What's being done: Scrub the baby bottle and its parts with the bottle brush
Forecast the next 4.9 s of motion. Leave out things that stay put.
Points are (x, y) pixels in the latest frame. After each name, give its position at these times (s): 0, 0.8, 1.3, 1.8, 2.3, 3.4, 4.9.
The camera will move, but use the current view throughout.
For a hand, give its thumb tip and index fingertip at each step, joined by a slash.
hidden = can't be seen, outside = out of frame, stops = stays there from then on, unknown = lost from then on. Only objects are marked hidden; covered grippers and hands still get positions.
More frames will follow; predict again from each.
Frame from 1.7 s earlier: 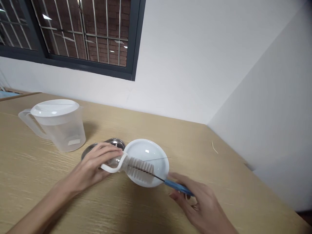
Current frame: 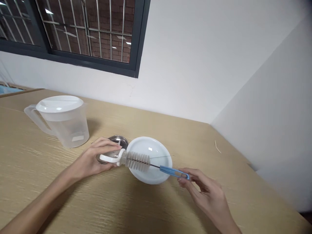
clear baby bottle with white handles: (112, 157) (112, 157) (112, 158) (112, 159) (115, 163) (114, 166) (115, 167)
bottle brush with blue handle: (153, 166) (152, 167) (150, 169) (151, 168) (153, 171) (155, 169) (158, 177)
left hand: (116, 162)/(124, 149) (115, 163)/(123, 149) (116, 164)/(124, 150) (114, 166)/(122, 151) (117, 169)/(126, 155) (115, 179)/(122, 162) (114, 179)/(123, 165)
right hand: (181, 178)/(179, 172) (182, 178)/(181, 172) (179, 177)/(175, 180) (179, 182)/(178, 174) (185, 176)/(182, 185) (185, 179)/(184, 170) (182, 180)/(177, 183)

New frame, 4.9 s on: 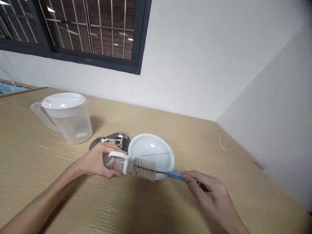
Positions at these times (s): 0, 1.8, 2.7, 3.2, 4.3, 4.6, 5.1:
clear baby bottle with white handles: (117, 162) hidden (114, 158) (115, 163) (113, 165) (115, 156) (113, 165)
bottle brush with blue handle: (160, 172) (159, 172) (160, 169) (161, 178) (160, 180) (161, 172) (163, 180)
right hand: (184, 176)/(179, 179) (183, 173)/(182, 182) (177, 179)/(173, 168) (176, 183)/(169, 180) (175, 184)/(169, 188) (176, 180)/(170, 176) (178, 186)/(171, 184)

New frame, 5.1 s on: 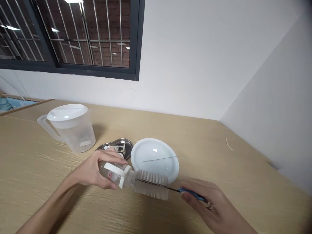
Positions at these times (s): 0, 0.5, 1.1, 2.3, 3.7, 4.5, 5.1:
clear baby bottle with white handles: (116, 174) (116, 164) (113, 155) (110, 154) (133, 195) stops
bottle brush with blue handle: (167, 187) (166, 177) (174, 167) (188, 153) (180, 159) (180, 163) (181, 163)
left hand: (115, 191)/(127, 165) (119, 176)/(125, 154) (116, 164)/(119, 150) (106, 160)/(111, 134) (127, 216)/(137, 172) (128, 217)/(139, 178) (113, 147)/(113, 161)
right hand: (183, 193)/(176, 191) (181, 184)/(170, 179) (190, 179)/(185, 175) (205, 164)/(203, 176) (185, 172)/(185, 173) (188, 166)/(188, 170) (193, 164)/(205, 181)

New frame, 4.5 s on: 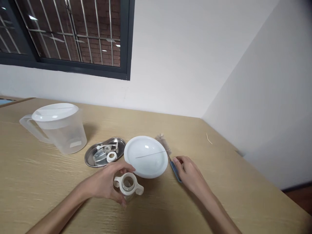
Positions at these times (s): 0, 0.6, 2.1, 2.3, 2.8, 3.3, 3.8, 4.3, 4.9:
clear baby bottle with white handles: (129, 189) (128, 189) hidden hidden hidden hidden (109, 166) (120, 185) (119, 185)
left hand: (123, 208)/(133, 172) (107, 145)/(107, 159) (125, 151)/(136, 152) (131, 147)/(139, 151) (132, 148)/(142, 147) unknown
right hand: (175, 158)/(175, 162) (179, 155)/(188, 169) (187, 152)/(189, 166) (187, 152)/(189, 166) (186, 153)/(187, 167) (185, 153)/(190, 168) (187, 153)/(192, 167) stops

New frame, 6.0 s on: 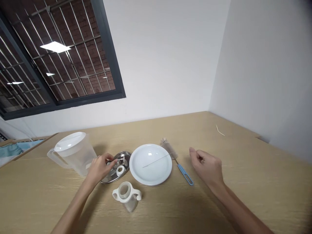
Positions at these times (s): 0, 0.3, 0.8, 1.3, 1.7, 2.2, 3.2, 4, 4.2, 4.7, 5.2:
white bottle collar ring: (120, 170) (120, 170) (121, 169) (103, 156) (94, 156) (91, 156) (100, 158) (104, 161) (102, 159) (106, 163) (115, 160)
clear silicone nipple: (116, 165) (116, 165) (116, 165) (116, 165) (116, 165) (115, 161) (114, 154) (103, 160) (100, 160) (105, 163) (114, 159)
left hand: (117, 160)/(115, 162) (115, 172)/(122, 165) (117, 171)/(125, 164) (102, 158)/(104, 149) (94, 156)/(94, 152) (91, 155)/(87, 155) (101, 161)/(94, 154) (105, 165)/(99, 155) (103, 165)/(97, 154) (107, 167)/(102, 158) (115, 164)/(108, 153)
right hand: (191, 150)/(202, 164) (190, 151)/(202, 165) (191, 151)/(202, 165) (187, 153)/(199, 167) (131, 157)/(129, 156) (116, 163)/(113, 165) (111, 155)/(114, 151) (104, 164)/(102, 156) (100, 165)/(101, 156) (102, 161)/(109, 160) (112, 157)/(122, 157)

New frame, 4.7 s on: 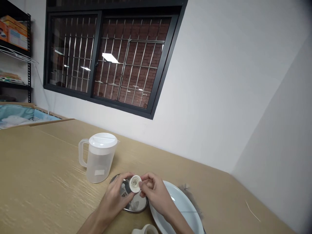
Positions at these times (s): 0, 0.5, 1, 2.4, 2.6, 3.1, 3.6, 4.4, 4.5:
white bottle collar ring: (136, 184) (154, 188) (160, 187) (156, 192) (156, 192) (156, 193) stops
clear silicone nipple: (136, 183) (153, 187) (159, 186) (155, 192) (156, 191) (155, 193) stops
left hand: (133, 189)/(133, 176) (150, 193)/(150, 177) (156, 192)/(149, 175) (153, 201)/(150, 183) (153, 201)/(149, 183) (151, 200)/(149, 183) (153, 203)/(153, 185) (155, 205)/(150, 184) (155, 205)/(150, 184)
right hand: (137, 181)/(140, 182) (158, 185)/(163, 190) (167, 181)/(164, 181) (163, 193)/(162, 193) (162, 193)/(163, 194) (162, 197)/(163, 194) (159, 199)/(165, 197) (167, 180)/(163, 190) (166, 181)/(162, 190)

